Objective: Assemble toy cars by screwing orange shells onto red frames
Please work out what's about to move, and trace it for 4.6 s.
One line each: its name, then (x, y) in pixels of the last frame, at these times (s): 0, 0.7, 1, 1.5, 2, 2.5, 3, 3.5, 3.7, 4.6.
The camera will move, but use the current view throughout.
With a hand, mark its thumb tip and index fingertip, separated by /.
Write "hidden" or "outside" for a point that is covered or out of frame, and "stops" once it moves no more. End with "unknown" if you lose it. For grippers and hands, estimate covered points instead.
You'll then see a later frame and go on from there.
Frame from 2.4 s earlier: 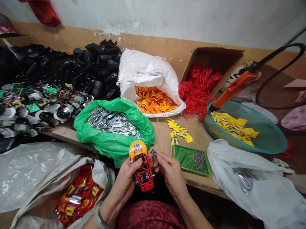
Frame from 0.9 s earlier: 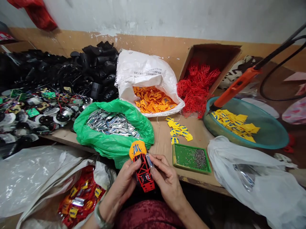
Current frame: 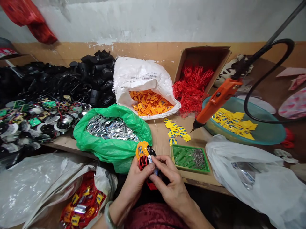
orange and red toy car: (146, 163) (144, 162) (145, 162) (155, 170) (164, 169) stops
small chrome side piece: (152, 163) (152, 162) (150, 163) (158, 166) (166, 167) (168, 165) stops
orange electric screwdriver: (218, 101) (218, 101) (218, 101) (218, 101) (231, 123) (228, 143) (226, 142) (245, 128) (232, 128) (228, 130)
left hand: (153, 161)/(150, 154) (154, 162)/(147, 152) (154, 163)/(148, 156) (161, 164)/(159, 162) (168, 163)/(167, 163) (172, 162)/(169, 161) stops
right hand: (152, 174)/(149, 158) (153, 174)/(149, 159) (150, 176)/(147, 161) (205, 116)/(228, 106) (203, 132)/(207, 124) (199, 143)/(199, 140) (198, 143)/(199, 140) (206, 133)/(206, 129) (197, 134)/(197, 130) (189, 139)/(190, 135)

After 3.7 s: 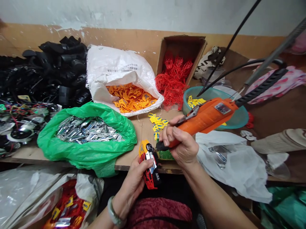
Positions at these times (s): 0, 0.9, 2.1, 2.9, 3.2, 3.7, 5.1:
orange and red toy car: (149, 164) (149, 165) (147, 162) (147, 162) (146, 162) (147, 163) (140, 156)
small chrome side piece: (152, 162) (151, 163) (149, 160) (149, 159) (148, 159) (149, 159) (147, 152)
orange electric screwdriver: (203, 120) (200, 123) (192, 133) (219, 127) (208, 128) (206, 129) (198, 87)
left hand: (155, 158)/(153, 156) (154, 159)/(153, 155) (152, 156)/(150, 154) (152, 155)/(149, 153) (151, 154)/(149, 153) (152, 155)/(150, 152) (145, 150)/(143, 145)
right hand: (173, 128)/(174, 124) (166, 135)/(167, 131) (171, 137)/(172, 133) (183, 135)/(183, 130) (175, 138)/(174, 132) (174, 140)/(172, 134) (159, 128)/(156, 123)

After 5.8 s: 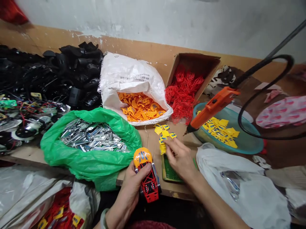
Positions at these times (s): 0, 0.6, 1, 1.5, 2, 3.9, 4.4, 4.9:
orange and red toy car: (147, 174) (151, 182) (147, 181) (147, 178) (149, 174) (147, 183) (139, 178) (149, 172)
orange electric screwdriver: (212, 107) (212, 107) (212, 107) (212, 107) (212, 107) (212, 107) (212, 107) (218, 97)
yellow roof panel with blue print: hidden hidden (162, 173) (158, 172) (162, 168) (151, 193) (142, 184) (150, 175)
left hand: (151, 163)/(145, 160) (150, 175)/(147, 164) (147, 182)/(144, 167) (153, 179)/(146, 166) (159, 176)/(151, 168) (156, 215)/(149, 165) (142, 194)/(142, 168) (154, 173)/(151, 162)
right hand: (168, 145)/(162, 142) (161, 175)/(157, 165) (161, 180)/(160, 168) (161, 177)/(158, 169) (165, 172)/(162, 162) unknown

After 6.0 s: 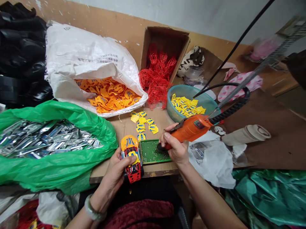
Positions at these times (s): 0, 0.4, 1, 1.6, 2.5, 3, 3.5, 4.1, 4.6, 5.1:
orange electric screwdriver: (187, 132) (189, 136) (187, 138) hidden hidden hidden hidden (185, 144) (186, 145) hidden
right hand: (166, 133)/(168, 130) (170, 140)/(170, 136) (167, 142)/(168, 138) (161, 130)/(163, 125) (149, 133)/(150, 127) (146, 138)/(148, 132) (146, 138)/(148, 132) (166, 144)/(167, 138) (164, 143)/(166, 139) (166, 138)/(167, 132)

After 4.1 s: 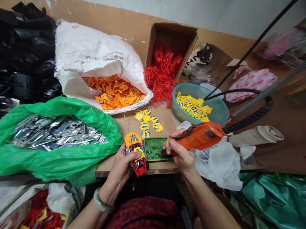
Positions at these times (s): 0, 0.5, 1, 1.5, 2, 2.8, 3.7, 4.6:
orange electric screwdriver: (197, 138) (195, 138) (206, 128) (197, 129) (198, 132) (197, 132) (191, 139) (198, 130)
right hand: (171, 141)/(172, 136) (170, 140)/(171, 137) (172, 135)/(174, 129) (165, 136)/(165, 131) (163, 140)/(164, 134) (165, 138)/(167, 132) (166, 142)/(168, 138) (164, 139)/(165, 132)

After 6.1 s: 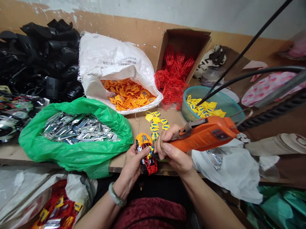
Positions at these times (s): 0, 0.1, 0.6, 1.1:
orange and red toy car: (147, 154) (147, 154) (143, 157) (138, 162)
orange electric screwdriver: (202, 136) (201, 137) (197, 107) (200, 74)
left hand: (151, 146)/(147, 142) (152, 146)/(147, 142) (144, 150)/(141, 145) (134, 154)/(136, 151)
right hand: (164, 144)/(167, 140) (162, 144)/(165, 140) (176, 127)/(190, 113) (134, 173)/(135, 149)

